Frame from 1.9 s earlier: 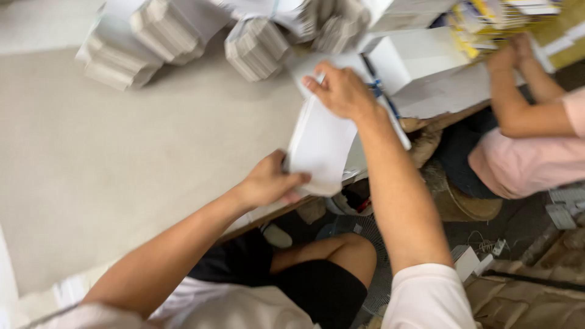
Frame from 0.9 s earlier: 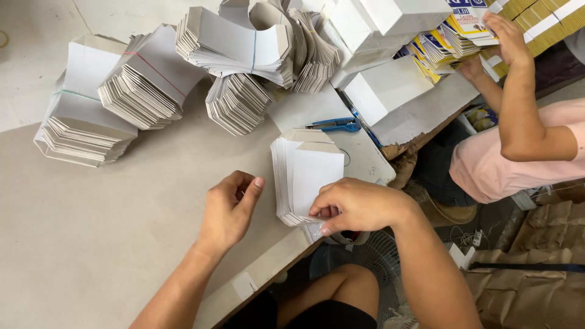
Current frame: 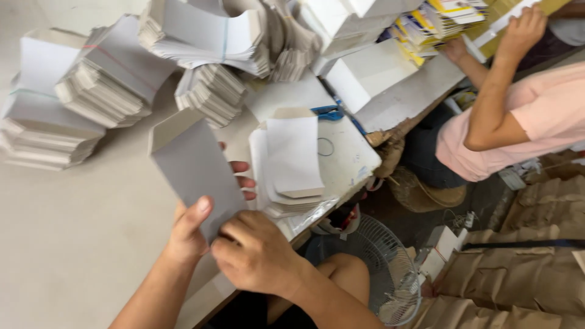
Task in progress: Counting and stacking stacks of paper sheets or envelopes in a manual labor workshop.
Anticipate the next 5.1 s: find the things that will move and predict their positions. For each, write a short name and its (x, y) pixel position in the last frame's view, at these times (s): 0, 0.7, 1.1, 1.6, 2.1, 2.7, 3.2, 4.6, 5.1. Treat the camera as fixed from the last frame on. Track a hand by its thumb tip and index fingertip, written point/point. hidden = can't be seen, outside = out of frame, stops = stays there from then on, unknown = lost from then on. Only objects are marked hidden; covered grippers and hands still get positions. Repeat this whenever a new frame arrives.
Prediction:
fanned bunch of white paper blanks: (197, 174) (229, 266) (225, 219) (226, 256) (233, 232) (214, 222) (201, 219) (232, 222) (228, 218)
white paper blank: hidden hidden hidden hidden hidden (287, 145) (223, 211) hidden hidden
white paper blank: hidden hidden hidden hidden hidden hidden hidden (290, 155) (303, 163)
left hand: (200, 202)/(218, 148) (236, 249)/(250, 212) (238, 264)/(240, 179) (240, 264)/(259, 228) (234, 242)/(259, 221) (205, 223)/(250, 195) (174, 220)/(240, 187) (233, 234)/(260, 196) (231, 231)/(257, 193)
right hand: (220, 251)/(221, 251) (243, 242)/(232, 215) (270, 201)/(281, 166) (256, 191)/(257, 188) (286, 182)/(274, 151) (304, 212)/(294, 192) (228, 299)/(231, 282) (305, 209)/(295, 196) (318, 224)/(305, 205)

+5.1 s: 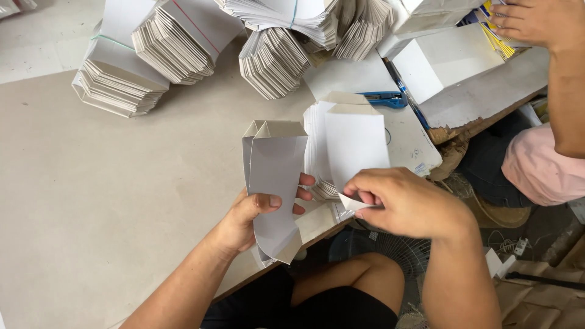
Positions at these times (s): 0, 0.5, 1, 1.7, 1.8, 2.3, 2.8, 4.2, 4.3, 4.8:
fanned bunch of white paper blanks: (274, 190) (281, 193) (291, 233) (282, 196) (277, 195) (285, 239) (286, 237) (282, 198) (292, 225) (294, 235)
white paper blank: (356, 149) (286, 193) hidden hidden hidden hidden hidden hidden hidden hidden
white paper blank: hidden hidden hidden (379, 139) (346, 136) (292, 239) hidden hidden hidden hidden
left hand: (276, 203)/(305, 171) (277, 196)/(306, 172) (308, 244)/(317, 238) (285, 199)/(308, 177) (280, 194)/(303, 171) (291, 228)/(314, 216) (297, 235)/(310, 226) (267, 189)/(305, 177) (283, 210)/(322, 198) (308, 227)/(325, 217)
right hand: (360, 215)/(350, 194) (292, 270)/(285, 252) (333, 176)/(331, 164) (356, 198)/(360, 182) (355, 207)/(356, 199) (325, 200)/(322, 167) (321, 183)/(325, 168) (301, 263)/(299, 231) (320, 211)/(326, 174) (339, 177)/(335, 166)

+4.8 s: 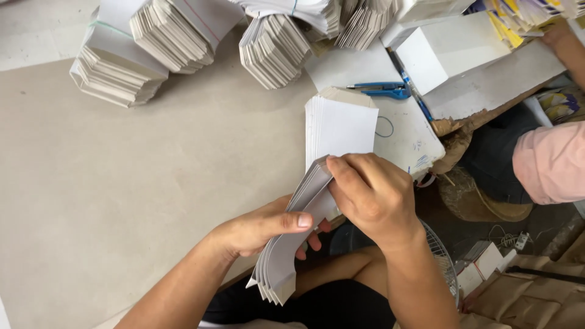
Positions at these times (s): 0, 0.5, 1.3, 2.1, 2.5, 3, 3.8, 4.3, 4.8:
fanned bunch of white paper blanks: (292, 228) (284, 196) (290, 222) (280, 191) (276, 190) (292, 229) (278, 186) (286, 196) (285, 211)
white paper blank: hidden hidden hidden (349, 141) (285, 190) hidden hidden hidden hidden
white paper blank: hidden hidden hidden hidden hidden hidden (344, 146) (296, 192) hidden
left hand: (307, 221)/(324, 211) (279, 179)/(305, 179) (294, 222)/(323, 212) (275, 179)/(301, 172) (264, 180)/(301, 170) (304, 233)/(326, 208) (274, 181)/(298, 165) (269, 182)/(311, 184) (286, 190)/(311, 200)
right hand: (338, 170)/(334, 159) (347, 200)/(339, 173) (335, 179)/(327, 148) (343, 202)/(341, 185) (299, 274)/(295, 252) (339, 169)/(342, 162) (331, 193)/(372, 188) (297, 271)/(303, 224) (320, 148)/(317, 141)

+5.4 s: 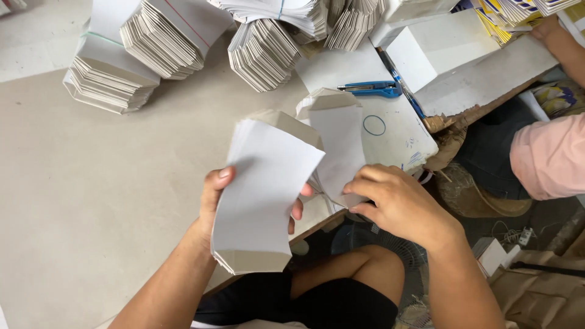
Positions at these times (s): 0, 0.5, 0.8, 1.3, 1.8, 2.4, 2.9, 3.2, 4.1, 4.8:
fanned bunch of white paper blanks: (262, 194) (266, 182) (265, 182) (275, 231) (257, 174) (260, 182) (283, 229) (285, 231) (273, 193) (278, 227)
white paper blank: (338, 148) (358, 119) (304, 173) hidden hidden hidden hidden hidden hidden hidden
white paper blank: hidden hidden hidden (321, 126) (323, 135) (274, 182) hidden hidden hidden hidden
white paper blank: hidden hidden hidden hidden hidden (337, 127) (337, 127) (337, 127) (354, 141) hidden
left hand: (230, 167)/(297, 166) (246, 176)/(290, 162) (247, 177)/(291, 165) (283, 233)/(312, 207) (258, 176)/(283, 158) (252, 178)/(282, 156) (286, 241)/(321, 202) (304, 245)/(322, 194) (267, 190)/(289, 165) (275, 228)/(308, 193)
right hand: (351, 209)/(342, 190) (342, 184)/(345, 176) (322, 240)/(328, 233) (317, 170)/(305, 154) (328, 198)/(322, 160) (304, 259)/(310, 254) (342, 172)/(332, 152) (342, 172)/(343, 163) (343, 205)/(339, 189) (327, 184)/(337, 149)

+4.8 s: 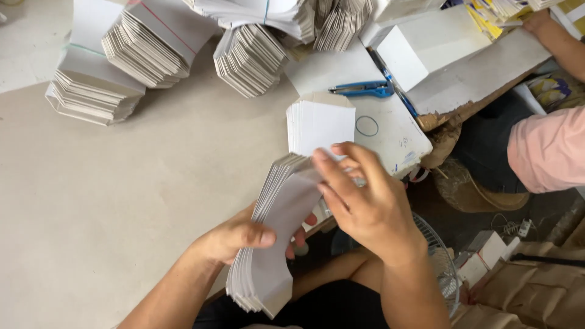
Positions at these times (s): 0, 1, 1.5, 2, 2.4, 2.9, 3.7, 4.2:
fanned bunch of white paper blanks: (272, 233) (258, 203) (267, 217) (277, 239) (258, 194) (261, 197) (264, 200) (279, 219)
white paper blank: hidden (331, 135) (274, 217) hidden hidden hidden hidden hidden
white paper blank: hidden hidden hidden hidden (330, 144) (276, 191) hidden hidden
white paper blank: hidden hidden hidden hidden hidden hidden (344, 152) (290, 222)
left hand: (267, 235)/(303, 198) (245, 202)/(281, 167) (257, 218)/(297, 186) (286, 245)/(310, 202) (254, 189)/(276, 164) (255, 192)/(283, 169) (257, 193)/(281, 174) (277, 224)/(294, 181)
right hand: (319, 188)/(325, 153) (328, 205)/(326, 190) (293, 222)/(291, 186) (321, 178)/(318, 161) (327, 195)/(323, 166) (302, 263)/(309, 250) (332, 213)/(329, 198) (304, 244)/(305, 214)

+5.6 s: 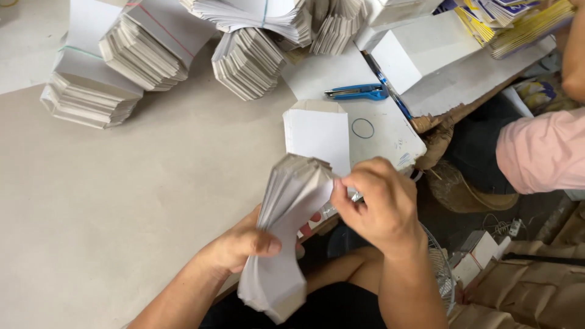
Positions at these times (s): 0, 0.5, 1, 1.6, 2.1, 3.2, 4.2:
fanned bunch of white paper blanks: (283, 236) (263, 208) (271, 201) (236, 175) (222, 171) (256, 215) (266, 204)
white paper blank: hidden (334, 160) (281, 200) hidden hidden hidden hidden
white paper blank: hidden hidden hidden (314, 160) (267, 159) hidden hidden
left hand: (274, 252)/(310, 202) (254, 223)/(288, 185) (252, 219)/(282, 189) (223, 176)/(254, 165) (220, 169)/(248, 152) (240, 217)/(283, 217) (258, 206)/(288, 185)
right hand: (328, 189)/(347, 176) (326, 219)/(328, 208) (283, 247)/(283, 229) (308, 214)/(309, 206) (284, 225)/(289, 219) (268, 157)/(263, 139) (296, 238)/(300, 229)

